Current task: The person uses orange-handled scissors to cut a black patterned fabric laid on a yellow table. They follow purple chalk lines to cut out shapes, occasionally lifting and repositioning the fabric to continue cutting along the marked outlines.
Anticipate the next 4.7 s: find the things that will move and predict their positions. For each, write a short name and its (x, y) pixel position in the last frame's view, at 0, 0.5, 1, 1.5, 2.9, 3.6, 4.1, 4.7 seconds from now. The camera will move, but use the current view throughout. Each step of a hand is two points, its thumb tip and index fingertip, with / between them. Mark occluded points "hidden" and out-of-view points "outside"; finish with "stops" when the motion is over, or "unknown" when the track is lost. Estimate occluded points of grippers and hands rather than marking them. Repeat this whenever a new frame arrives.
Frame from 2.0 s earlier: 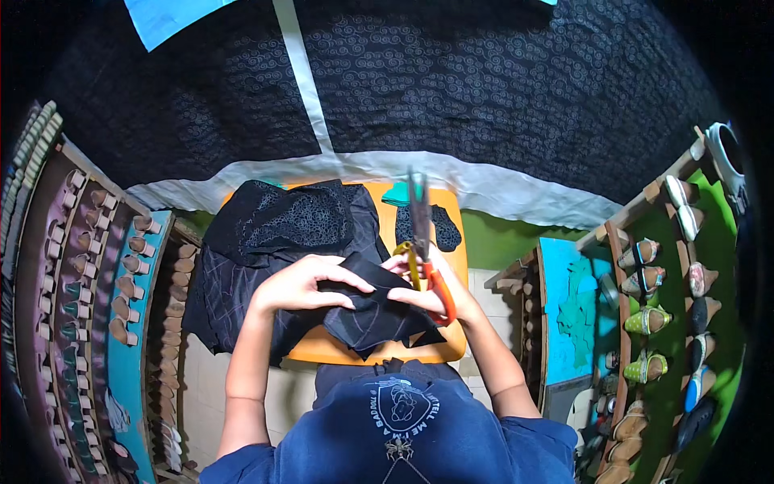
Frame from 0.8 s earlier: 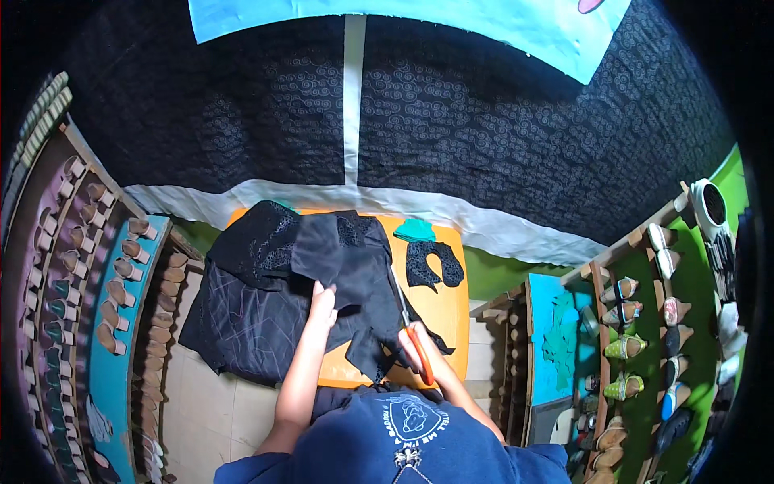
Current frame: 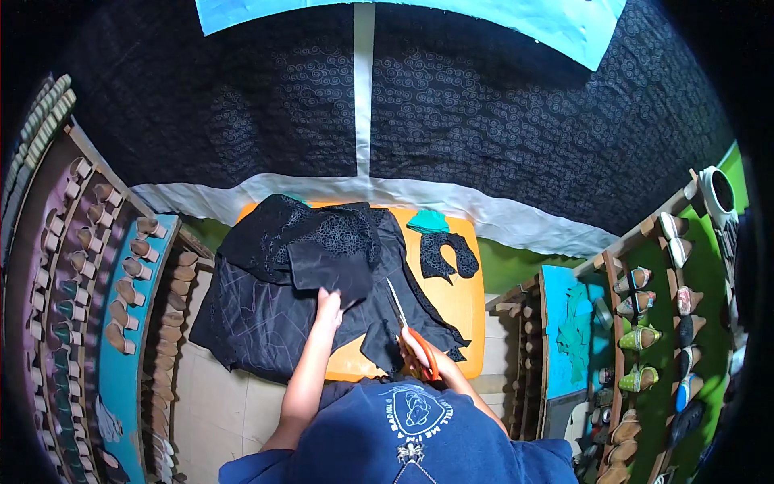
orange-handled scissors: (405, 325) (401, 343) (398, 340) (399, 340) (408, 334) (406, 332) (409, 335) (413, 334)
small chalk-marked black fabric piece: (330, 271) (327, 286) (328, 284) (329, 288) (319, 240) (320, 252) (329, 253) (346, 260)
left hand: (341, 291)/(334, 275) (341, 305)/(295, 301) (351, 310)/(324, 296) (354, 308)/(323, 297) (366, 286)/(353, 263) (361, 291)/(350, 270) (365, 296)/(351, 270) (376, 307)/(362, 277)
right hand: (404, 330)/(401, 348) (396, 346)/(399, 360) (395, 341)/(401, 361) (398, 337)/(402, 361) (405, 348)/(396, 343) (403, 342)/(402, 353) (400, 349)/(404, 350) (404, 351)/(409, 343)

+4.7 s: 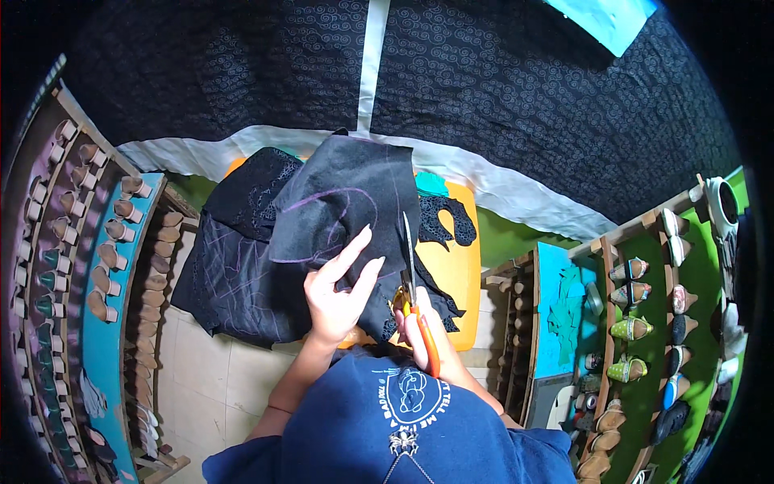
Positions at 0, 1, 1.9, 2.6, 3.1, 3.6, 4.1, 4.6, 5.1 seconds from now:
small chalk-marked black fabric piece: (346, 212) (365, 224) (371, 230) (376, 234) (376, 242) (378, 247) (379, 252) stops
left hand: (375, 266)/(362, 232) (387, 279)/(379, 249) (391, 289)/(385, 259) (389, 291)/(356, 237) (387, 297)/(362, 245) (393, 301)/(362, 248) (393, 314)/(365, 257) (392, 312)/(366, 257) (390, 315)/(371, 265)
right hand: (402, 317)/(407, 309) (404, 316)/(410, 309) (403, 317)/(412, 307) (402, 320)/(409, 314) (405, 308)/(408, 306) (403, 312)/(411, 308) (407, 308)/(414, 303) (407, 307)/(415, 298) (424, 315)/(415, 301)

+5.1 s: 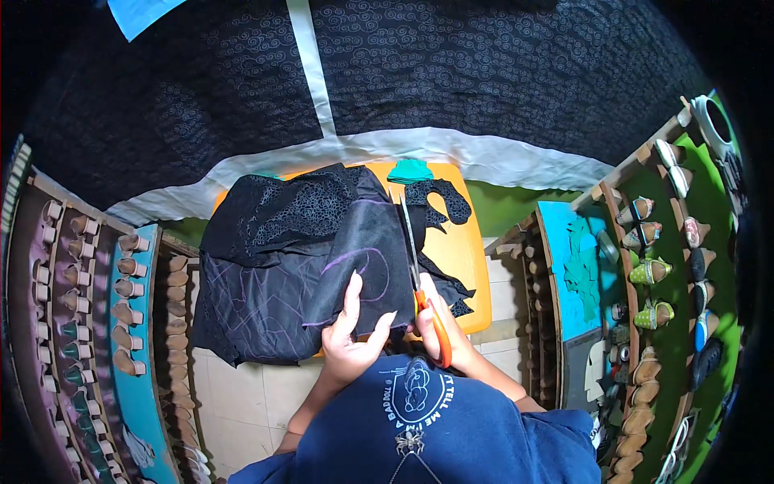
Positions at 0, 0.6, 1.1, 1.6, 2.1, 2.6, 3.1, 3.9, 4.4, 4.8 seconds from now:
orange-handled scissors: (417, 286) (419, 286) (418, 279) (421, 280) (420, 284) (430, 295) (420, 304) (411, 311) (406, 310) (395, 305)
small chalk-marked black fabric piece: (366, 261) (367, 262) (366, 259) (337, 278) (348, 263) (349, 270) (335, 276) (335, 276) (327, 286) (324, 288)
left hand: (387, 317)/(355, 274) (388, 322)/(355, 273) (386, 310)/(357, 266) (352, 306)/(343, 284) (352, 276)/(343, 242) (347, 308)/(337, 278) (327, 308)/(313, 301) (320, 309)/(304, 295) (317, 312)/(294, 317) (329, 313)/(317, 306)
right hand: (419, 312)/(413, 296) (422, 311)/(417, 301) (426, 295)/(412, 302) (420, 282)/(419, 306) (420, 286)/(421, 308) (422, 306)/(434, 310) (413, 318)/(434, 303) (411, 326)/(424, 319) (405, 316)/(413, 328) (392, 307)/(402, 324)

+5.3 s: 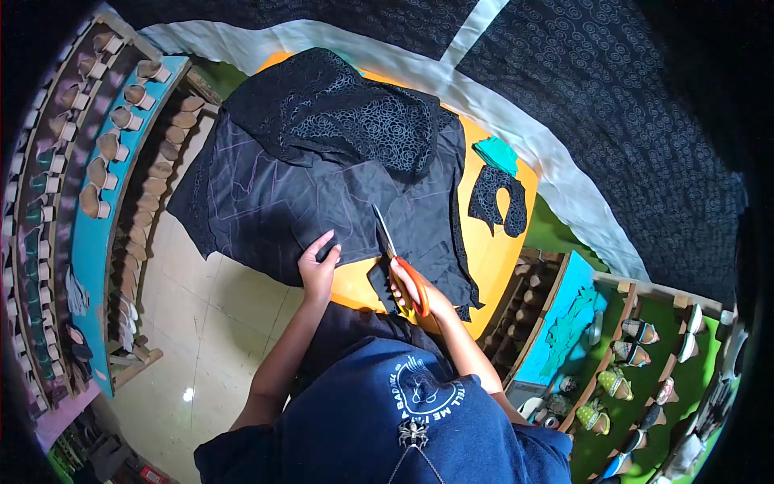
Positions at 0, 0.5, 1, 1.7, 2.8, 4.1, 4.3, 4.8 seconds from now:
orange-handled scissors: (394, 258) (393, 247) (393, 246) (392, 249) (395, 251) (404, 259) (407, 264) (407, 270)
small chalk-marked black fabric piece: (341, 214) (341, 216) (342, 216) (344, 216) (354, 220) (364, 223) stops
left hand: (338, 246)/(332, 232) (340, 248)/(332, 233) (340, 248)/(333, 232) (333, 251)/(313, 245) (366, 235)/(362, 235) (371, 255)/(373, 249) (376, 263)/(379, 254) (365, 268)/(370, 253)
right hand: (393, 261)/(388, 277) (390, 250)/(384, 264) (390, 250)/(385, 266) (390, 252)/(388, 274) (394, 252)/(384, 273) (398, 269)/(393, 276) (400, 273)/(398, 277) (400, 283)/(403, 282)

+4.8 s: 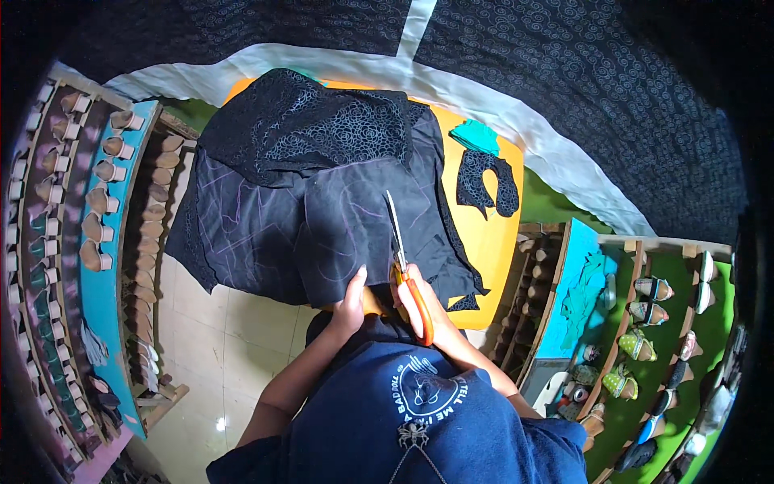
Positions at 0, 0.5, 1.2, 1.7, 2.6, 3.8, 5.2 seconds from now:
orange-handled scissors: (403, 271) (405, 274) (433, 265) (427, 276) (423, 287) (417, 294) (429, 284)
small chalk-marked black fabric piece: (356, 230) (357, 228) (379, 204) (376, 206) (380, 220) (387, 223) (394, 235)
left hand: (362, 275)/(364, 261) (368, 286)/(385, 277) (341, 223)/(365, 197) (315, 208)/(356, 172) (333, 226)/(349, 179) (336, 234)/(343, 179) (346, 254)/(360, 198)
right hand: (397, 285)/(401, 283) (397, 302)/(404, 288) (422, 291)/(418, 286) (418, 296)/(419, 285) (414, 311)/(413, 299) (407, 319)/(410, 305) (419, 315)/(421, 300)

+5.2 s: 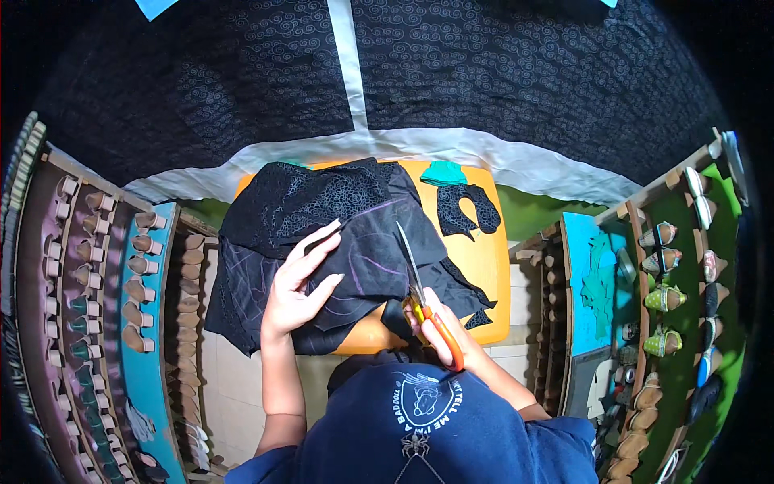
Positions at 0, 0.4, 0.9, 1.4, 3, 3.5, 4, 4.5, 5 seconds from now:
orange-handled scissors: (418, 298) (420, 299) (427, 298) (432, 297) (436, 296) (441, 297) (447, 296) stops
small chalk-marked black fabric piece: (370, 260) (370, 263) (369, 267) (368, 270) hidden (371, 283) (375, 276) (379, 278) (382, 281)
right hand: (416, 325)/(417, 314) (419, 327)/(420, 316) (424, 325)/(428, 310) (429, 324)/(434, 311) (436, 321)/(433, 312) (439, 321)/(443, 308) (445, 321)/(451, 311) (446, 321)/(451, 308) (453, 325)/(457, 311)

